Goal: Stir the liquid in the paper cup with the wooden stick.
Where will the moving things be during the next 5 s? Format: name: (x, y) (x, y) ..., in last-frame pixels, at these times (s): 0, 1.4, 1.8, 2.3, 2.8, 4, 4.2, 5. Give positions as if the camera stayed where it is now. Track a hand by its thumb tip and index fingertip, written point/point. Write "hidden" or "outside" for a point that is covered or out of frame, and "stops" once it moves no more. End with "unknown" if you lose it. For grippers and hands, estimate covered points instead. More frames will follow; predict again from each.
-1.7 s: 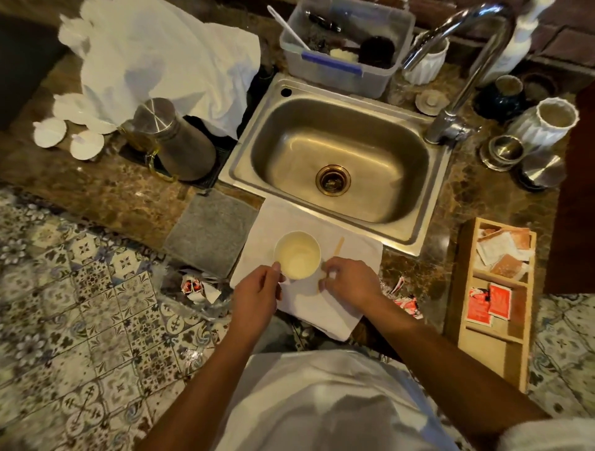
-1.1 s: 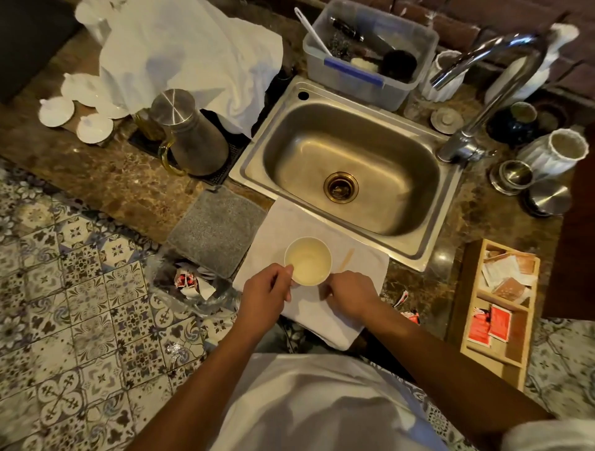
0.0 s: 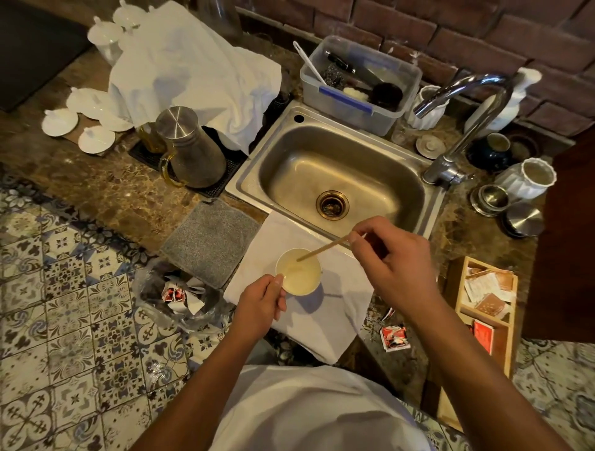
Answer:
wooden stir stick: (325, 247) hidden hidden (300, 280) hidden (293, 278) (293, 264) (304, 269)
right hand: (355, 235)/(352, 235) (296, 269)/(300, 266) (294, 256)/(304, 259) (309, 278)/(311, 275) (311, 270)/(312, 265) (302, 270)/(305, 272) (298, 258)/(303, 258) (307, 271)/(312, 268)

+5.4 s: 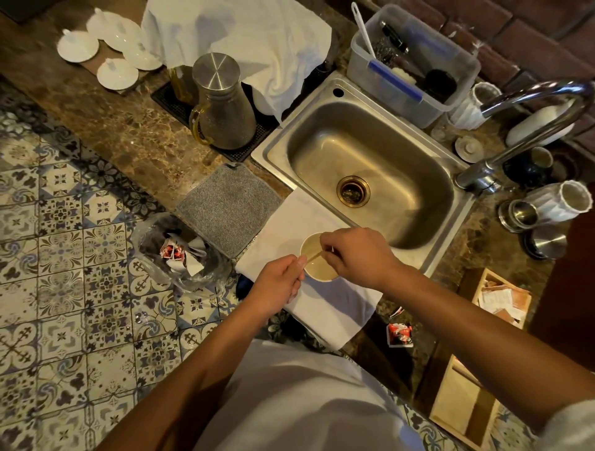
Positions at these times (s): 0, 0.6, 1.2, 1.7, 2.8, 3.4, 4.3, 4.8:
wooden stir stick: (317, 255) (319, 259) (319, 257) (326, 263) (334, 253) (327, 255) (316, 259) (321, 266)
right hand: (325, 251)/(329, 252) (325, 254)/(330, 257) (322, 250)/(324, 250) (329, 264)/(338, 269) (338, 251)/(346, 256) (334, 260)/(340, 260) (322, 254)/(328, 258) (325, 259)/(331, 261)

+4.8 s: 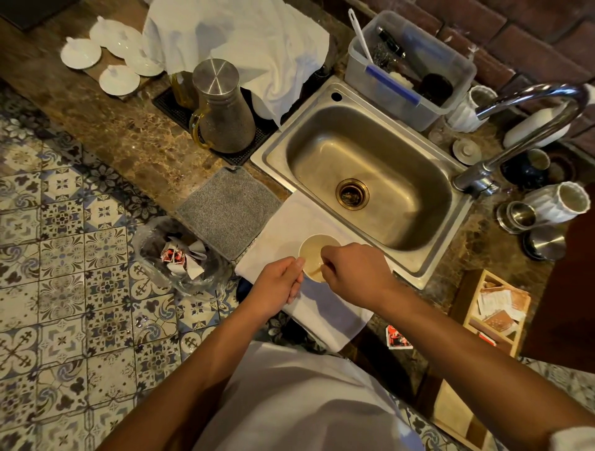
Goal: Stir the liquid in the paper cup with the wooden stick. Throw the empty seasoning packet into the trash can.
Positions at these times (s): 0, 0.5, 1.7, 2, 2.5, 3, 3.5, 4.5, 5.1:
wooden stir stick: (320, 268) (330, 260) (372, 264) (413, 263) (363, 286) (342, 285) stops
left hand: (301, 259)/(300, 280) (302, 259)/(301, 280) (300, 259)/(299, 282) (299, 260)/(298, 282) (303, 261)/(302, 283) (301, 260)/(300, 283) (302, 260)/(300, 282) (385, 297)/(380, 299) (409, 315)/(391, 312)
right hand: (323, 260)/(329, 262) (335, 253)/(340, 252) (407, 270)/(406, 288) (439, 284)/(428, 290) (367, 316)/(369, 321) (336, 311)/(329, 322) (334, 309)/(326, 324) (415, 333)/(422, 340) (412, 346)/(425, 346)

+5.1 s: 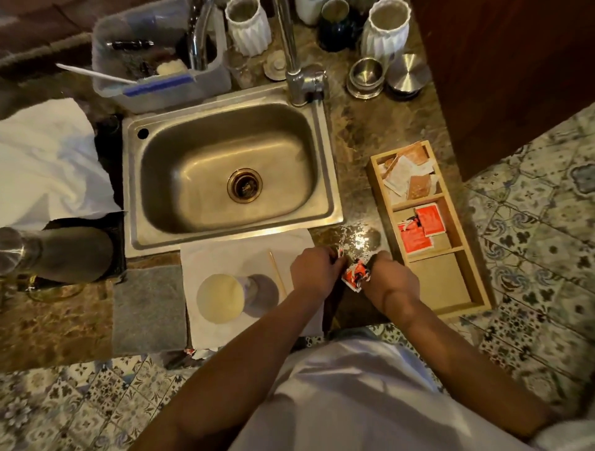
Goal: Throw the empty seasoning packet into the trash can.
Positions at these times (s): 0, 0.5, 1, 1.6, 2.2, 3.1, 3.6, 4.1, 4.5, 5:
empty red seasoning packet: (356, 274) (357, 274) (372, 234) (337, 234) (201, 317) outside (83, 419) (135, 384) (167, 355) (182, 348)
small torn packet strip: (341, 249) (341, 246) (323, 243) (286, 240) (162, 335) outside outside (121, 418) (150, 372) (186, 350)
left hand: (345, 254)/(332, 263) (339, 253)/(339, 260) (322, 246)/(329, 254) (278, 248)/(287, 251) (141, 361)/(145, 359) outside outside (107, 428)/(112, 430) (137, 377)/(144, 377) (176, 354)/(181, 356)
right hand: (371, 274)/(383, 260) (370, 278)/(375, 270) (371, 241)/(372, 257) (334, 240)/(339, 271) (206, 319)/(212, 347) outside (90, 425)/(107, 421) (146, 386)/(146, 388) (172, 357)/(180, 358) (185, 348)/(191, 346)

